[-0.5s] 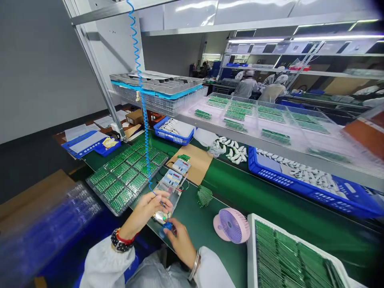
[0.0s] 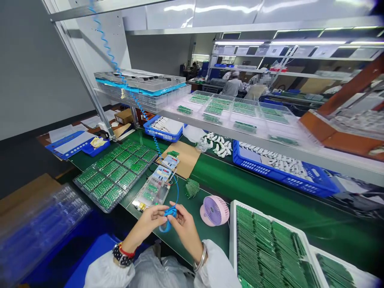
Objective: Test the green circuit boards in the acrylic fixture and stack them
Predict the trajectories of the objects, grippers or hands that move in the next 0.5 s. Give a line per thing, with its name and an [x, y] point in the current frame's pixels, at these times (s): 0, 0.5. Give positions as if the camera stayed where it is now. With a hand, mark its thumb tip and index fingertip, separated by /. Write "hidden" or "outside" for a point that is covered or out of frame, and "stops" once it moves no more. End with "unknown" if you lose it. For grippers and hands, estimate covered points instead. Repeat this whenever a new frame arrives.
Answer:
blue wrist strap with coiled cord: [169, 217] [172, 235]
left hand: [169, 219]/[169, 209] [180, 236]/[178, 249]
right hand: [168, 216]/[169, 203] [173, 236]/[174, 223]

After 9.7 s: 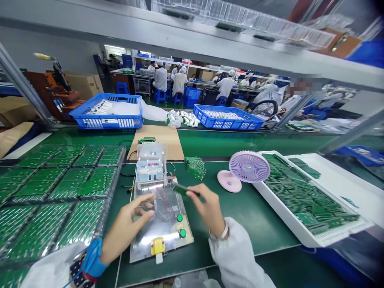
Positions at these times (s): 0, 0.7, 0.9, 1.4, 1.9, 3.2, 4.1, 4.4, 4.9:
green circuit board: [185, 191] [198, 172] [197, 172] [194, 172] hidden hidden hidden hidden hidden
green circuit board: hidden hidden hidden [87, 188] [98, 185] [156, 195] [152, 196] stops
left hand: [152, 209]/[155, 199] [100, 189]/[106, 185] [93, 189]/[96, 180] [94, 190]/[96, 181] [99, 190]/[102, 177] [127, 209]/[128, 182] [128, 211]/[133, 198] [125, 211]/[133, 201] [125, 210]/[134, 197]
right hand: [189, 192]/[186, 192] [195, 173]/[195, 174] [195, 173]/[195, 173] [190, 175]/[189, 174] [169, 192]/[165, 192] [164, 199]/[158, 193] [161, 200]/[154, 197] [161, 202]/[154, 198] [163, 203]/[156, 189]

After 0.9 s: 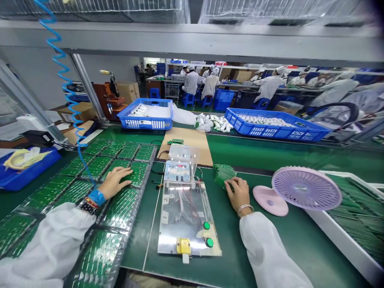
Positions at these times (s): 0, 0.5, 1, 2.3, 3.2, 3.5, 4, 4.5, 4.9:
green circuit board: hidden [126, 177] [135, 176] [185, 196] [180, 197] stops
green circuit board: hidden hidden hidden [157, 195] [157, 198] [158, 200] [157, 198] [158, 199] [175, 217]
left hand: [131, 179]/[133, 172] [132, 180]/[133, 173] [136, 180]/[139, 170] [158, 203]/[160, 179] [156, 205]/[161, 194] [154, 204]/[161, 197] [154, 203]/[162, 193] [162, 197]/[161, 186] [175, 207]/[175, 199]
right hand: [226, 183]/[225, 183] [221, 184]/[220, 182] [200, 196]/[196, 195] [192, 202]/[186, 195] [189, 203]/[182, 198] [189, 204]/[182, 199] [191, 206]/[185, 190] [189, 219]/[185, 197] [187, 227]/[184, 212]

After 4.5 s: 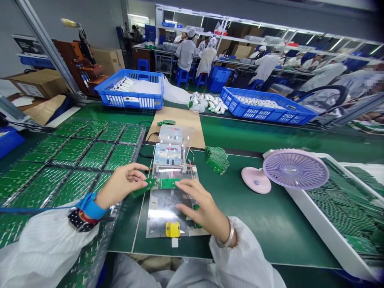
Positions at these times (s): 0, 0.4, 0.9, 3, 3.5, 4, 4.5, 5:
green circuit board: [144, 187] [164, 206] [174, 202] stops
clear acrylic fixture lid: [173, 146] [173, 146] [173, 146] [173, 152] [172, 192] stops
left hand: [149, 184]/[149, 172] [163, 194]/[164, 185] [158, 203]/[159, 193] unknown
right hand: [179, 204]/[175, 183] [177, 213]/[174, 197] [185, 208]/[182, 195] [183, 144]/[178, 141] [182, 224]/[176, 220] [183, 225]/[174, 221] [186, 227]/[176, 222] [191, 230]/[178, 222]

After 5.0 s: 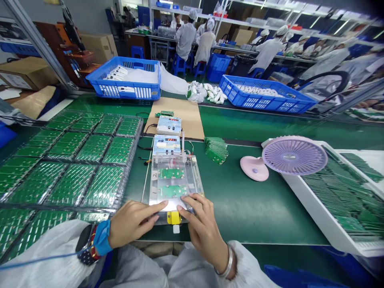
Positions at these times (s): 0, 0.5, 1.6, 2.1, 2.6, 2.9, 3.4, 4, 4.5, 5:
left hand: [156, 214]/[168, 202] [152, 212]/[163, 196] [152, 214]/[162, 198] [151, 217]/[163, 199] [152, 216]/[163, 198] [152, 217]/[163, 198] [152, 216]/[163, 197] [91, 191]/[102, 174] [32, 171]/[28, 160] [29, 169]/[26, 161]
right hand: [192, 217]/[179, 211] [178, 148]/[180, 131] [171, 156]/[172, 128] [165, 154]/[168, 127] stops

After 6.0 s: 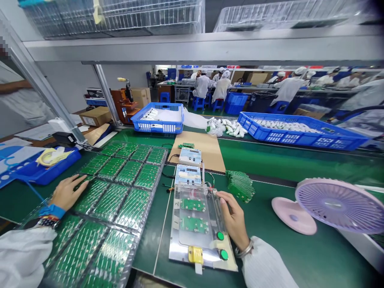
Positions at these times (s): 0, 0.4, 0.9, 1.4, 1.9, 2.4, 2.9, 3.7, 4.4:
green circuit board: [82, 182] [135, 198] [141, 198] [138, 198] stops
clear acrylic fixture lid: [194, 218] [194, 218] [194, 218] [194, 218] [194, 218] [194, 218] [193, 216] [192, 171] [192, 170]
left hand: [86, 182]/[85, 177] [138, 200]/[139, 190] [142, 203]/[142, 191] [141, 202]/[138, 190] [142, 199]/[141, 188] stops
right hand: [221, 200]/[215, 195] [221, 201]/[215, 196] [221, 202]/[215, 197] [207, 260]/[201, 244] [199, 270]/[191, 262] [201, 272]/[194, 265] [213, 256]/[201, 248] [200, 195]/[196, 184] [190, 235]/[186, 230]

